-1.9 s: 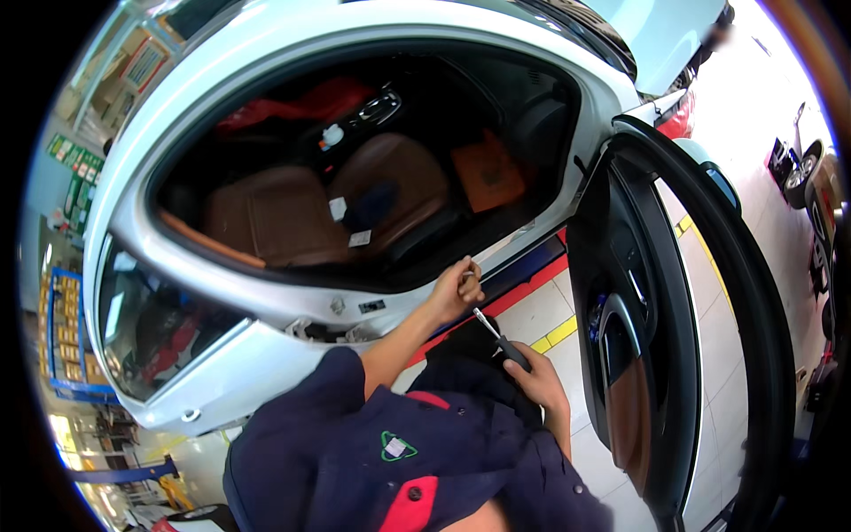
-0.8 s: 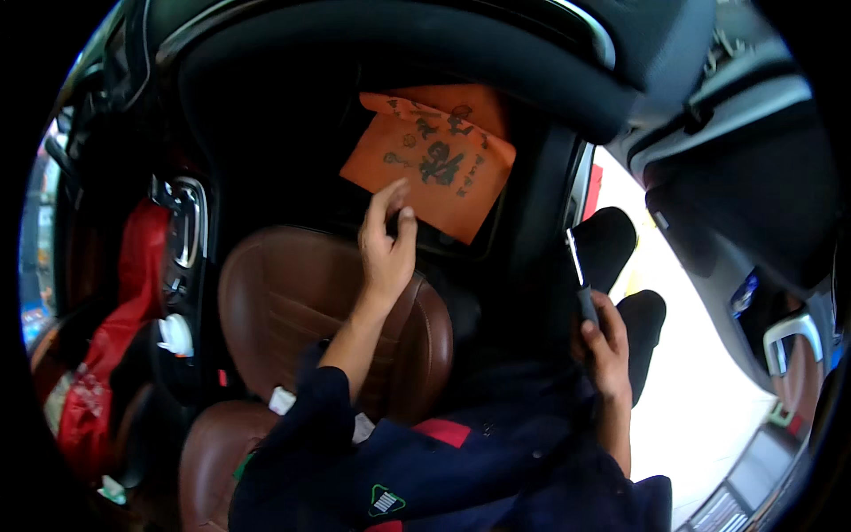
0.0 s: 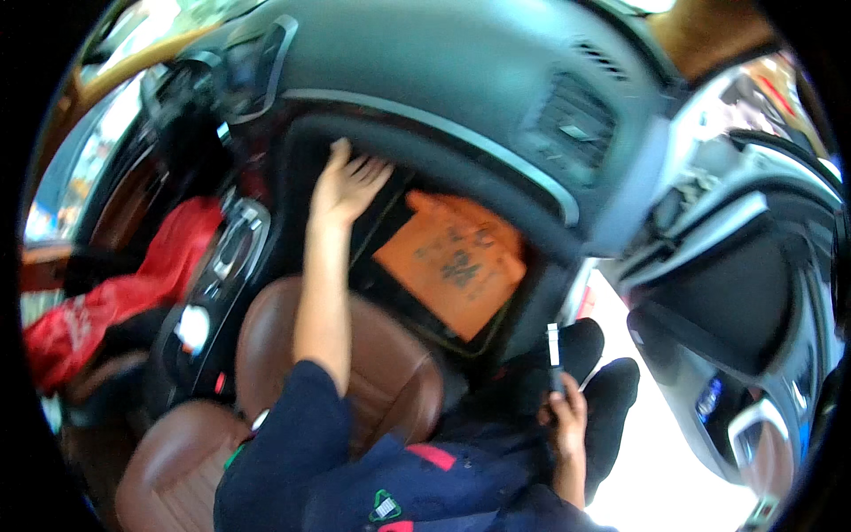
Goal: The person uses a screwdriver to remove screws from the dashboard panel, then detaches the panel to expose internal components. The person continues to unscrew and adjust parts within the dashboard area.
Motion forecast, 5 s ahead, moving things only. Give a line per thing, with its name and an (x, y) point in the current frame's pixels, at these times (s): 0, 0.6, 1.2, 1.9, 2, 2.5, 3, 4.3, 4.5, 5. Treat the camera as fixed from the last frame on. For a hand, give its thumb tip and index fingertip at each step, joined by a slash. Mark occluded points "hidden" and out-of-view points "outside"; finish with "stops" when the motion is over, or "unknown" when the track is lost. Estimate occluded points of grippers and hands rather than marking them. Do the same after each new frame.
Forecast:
gray-handled socket screwdriver: (556, 372) (561, 364) (540, 310) (569, 263) (537, 250) (528, 289) (514, 276) (483, 266) (498, 266) (486, 266)
black glove box door: (432, 166) (435, 238) (400, 247) stops
left hand: (338, 143)/(369, 154) (332, 197)/(365, 187) (376, 267)/(391, 269) (362, 267)/(368, 272) (361, 269)/(367, 273) (377, 274)/(386, 279) (501, 342)/(486, 294) (427, 295)/(458, 303) (465, 299)/(465, 288) (468, 303)/(468, 292)
right hand: (553, 394)/(552, 375) (557, 384)/(557, 365) (539, 327)/(540, 308) (552, 287)/(592, 265) (521, 266)/(567, 239) (548, 292)/(525, 259) (494, 284)/(515, 251) (495, 271)/(474, 262) (493, 267)/(489, 268) (465, 281)/(475, 264)

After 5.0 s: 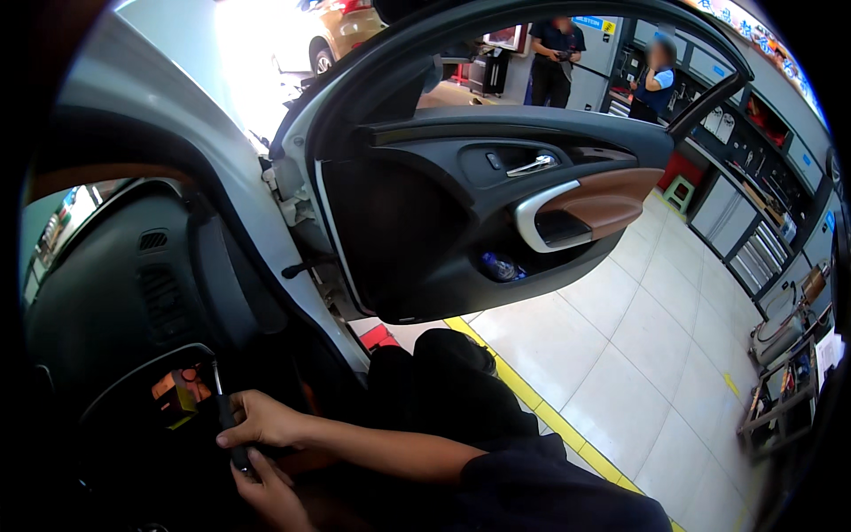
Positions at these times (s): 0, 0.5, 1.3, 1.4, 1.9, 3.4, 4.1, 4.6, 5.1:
gray-handled socket screwdriver: (229, 422) (234, 424) (238, 418) (233, 419) (226, 425) (237, 421) (249, 414) (242, 422) (242, 433)
left hand: (244, 451)/(248, 445) (233, 456)/(251, 461) (230, 461)/(252, 450) (241, 455)/(246, 445) (226, 464)/(247, 458) (236, 463)/(270, 459) (233, 368)/(250, 378) (213, 365)/(233, 368) (215, 369)/(218, 373)
right hand: (222, 442)/(224, 427) (233, 423)/(216, 420) (236, 438)/(232, 417) (227, 439)/(230, 412) (227, 446)/(222, 429) (229, 425)/(237, 428) (243, 433)/(257, 420) (259, 451)/(242, 450) (268, 454)/(238, 461)

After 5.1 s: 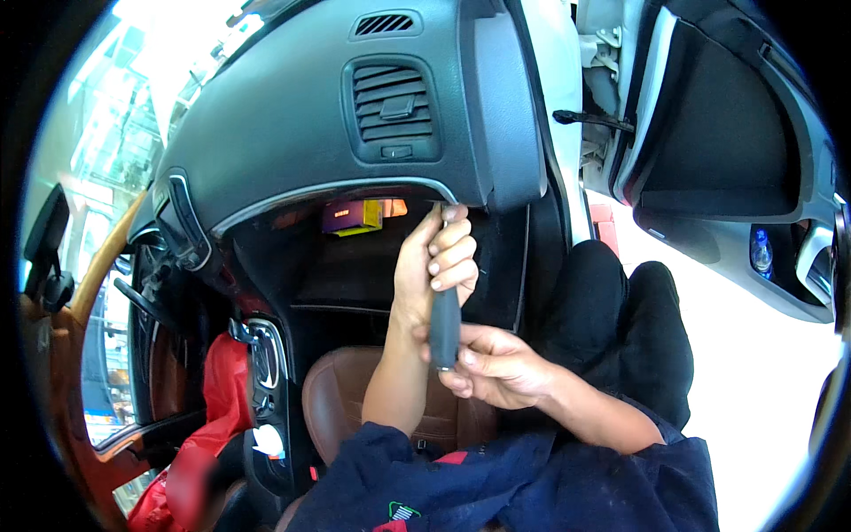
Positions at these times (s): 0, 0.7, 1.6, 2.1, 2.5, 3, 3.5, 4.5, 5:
gray-handled socket screwdriver: (445, 303) (430, 304) (460, 290) (453, 287) (471, 286) (460, 300) (468, 304) (523, 279) (347, 306)
left hand: (438, 204)/(445, 215) (430, 207)/(431, 212) (435, 200)/(443, 202) (439, 194)/(441, 200) (454, 192)/(440, 194) (440, 183)/(447, 197) (427, 180)/(451, 202) (393, 303)/(386, 305) (341, 302)/(340, 298)
right hand: (470, 349)/(420, 332) (471, 349)/(421, 340) (458, 352)/(433, 324) (449, 353)/(447, 322) (482, 327)/(472, 315) (470, 343)/(465, 327) (471, 348)/(471, 335) (554, 313)/(535, 300) (349, 340)/(353, 321)

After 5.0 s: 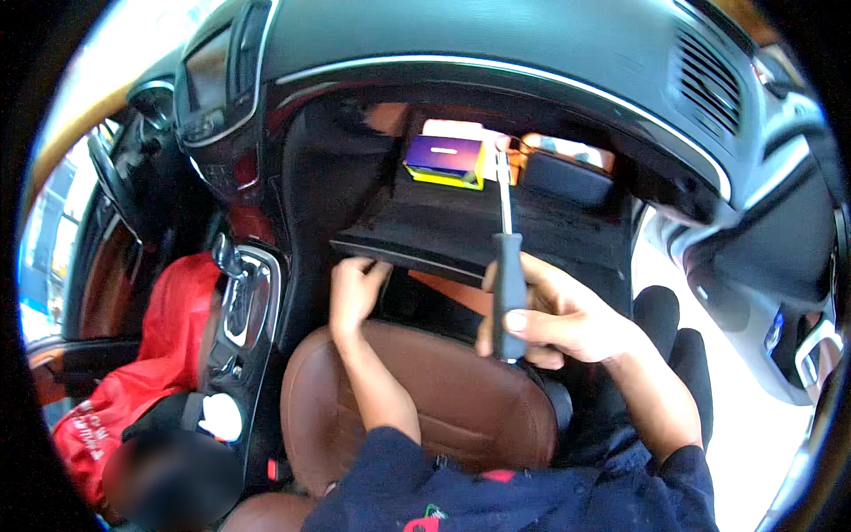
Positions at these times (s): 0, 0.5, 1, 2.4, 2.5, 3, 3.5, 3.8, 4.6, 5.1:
gray-handled socket screwdriver: (508, 266) (349, 164) (373, 114) (392, 83) (373, 70) (414, 56) (408, 90) (366, 167) (340, 175) (348, 178)
left hand: (389, 262)/(382, 256) (378, 257)/(366, 232) (455, 266)/(449, 271) (434, 258)/(433, 254) (418, 255)/(415, 250) (409, 252)/(406, 242) (373, 263)/(335, 226) (397, 260)/(336, 231) (299, 210)/(367, 206) (366, 221)/(333, 211)
right hand: (509, 318)/(493, 290) (346, 160)/(346, 158) (367, 102)/(354, 111) (360, 64)/(363, 74) (357, 70)/(370, 67) (382, 60)/(404, 35) (394, 109)/(399, 72) (338, 136)/(352, 141) (346, 172)/(336, 160) (353, 165)/(348, 157)

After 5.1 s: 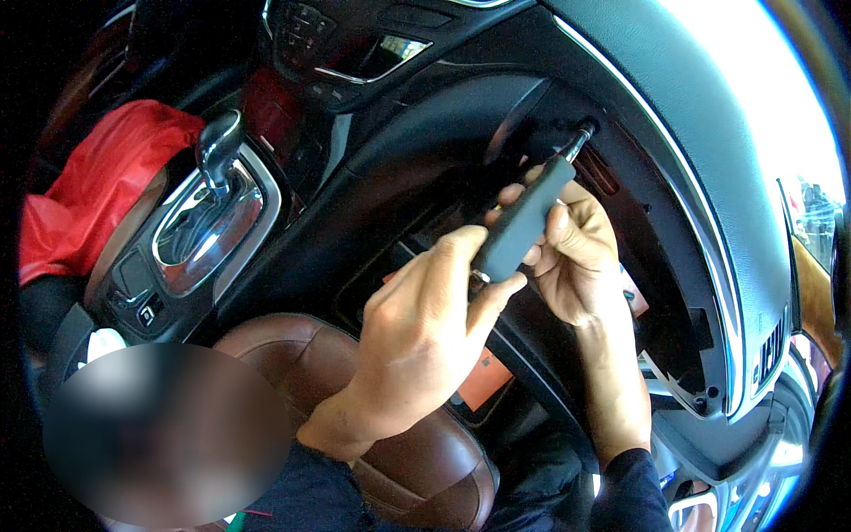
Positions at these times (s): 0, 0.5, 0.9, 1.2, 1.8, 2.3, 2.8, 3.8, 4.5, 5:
gray-handled socket screwdriver: (532, 210) (533, 199) (516, 191) (511, 181) (513, 187) (558, 160) (578, 188) (562, 493) (577, 471) (562, 468)
left hand: (511, 277)/(487, 236) (493, 256)/(484, 277) (484, 245)/(452, 199) (480, 228)/(458, 220) (492, 234)/(465, 199) (545, 228)/(492, 229) (574, 254)/(532, 193) outside outside/(434, 530) outside/(450, 528)
right hand: (562, 210)/(530, 176) (563, 210)/(514, 149) (535, 167)/(512, 173) (541, 175)/(505, 144) (525, 157)/(506, 174) (597, 173)/(564, 146) (600, 179)/(581, 158) (540, 515)/(533, 515) (563, 485)/(556, 483) (549, 486)/(542, 481)

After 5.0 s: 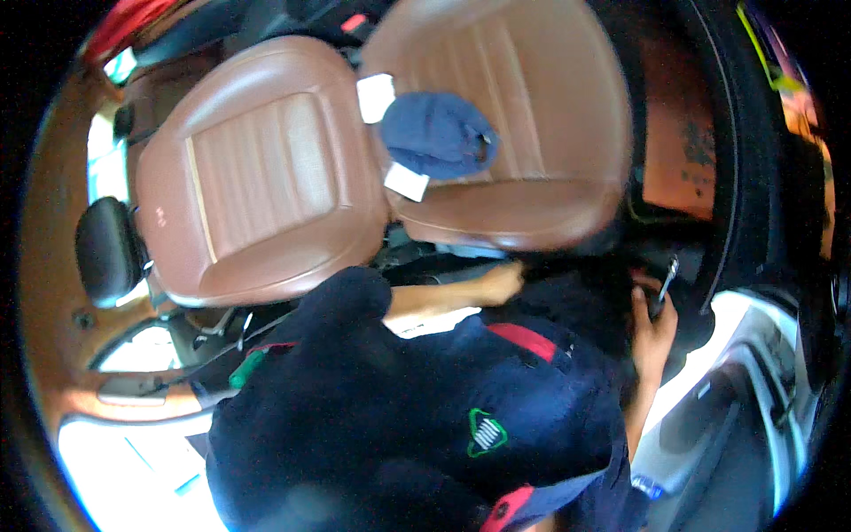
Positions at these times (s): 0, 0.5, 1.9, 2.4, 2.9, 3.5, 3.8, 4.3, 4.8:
gray-handled socket screwdriver: (662, 290) (634, 222) (618, 192) (617, 196) (620, 198) (629, 209) (650, 236) (653, 239) (630, 323)
left hand: (518, 282)/(523, 273) (520, 284)/(526, 269) (546, 232)/(571, 227) (563, 240)/(583, 231) (568, 240)/(585, 229) (572, 245)/(584, 231) (542, 260)/(552, 246) (506, 287)/(517, 275) (714, 79)/(725, 94)
right hand: (637, 291)/(637, 283) (627, 241)/(639, 216) (605, 198)/(609, 188) (604, 197)/(608, 188) (603, 201)/(608, 191) (617, 210)/(614, 204) (630, 234)/(627, 218) (633, 234)/(638, 218) (624, 334)/(618, 303)

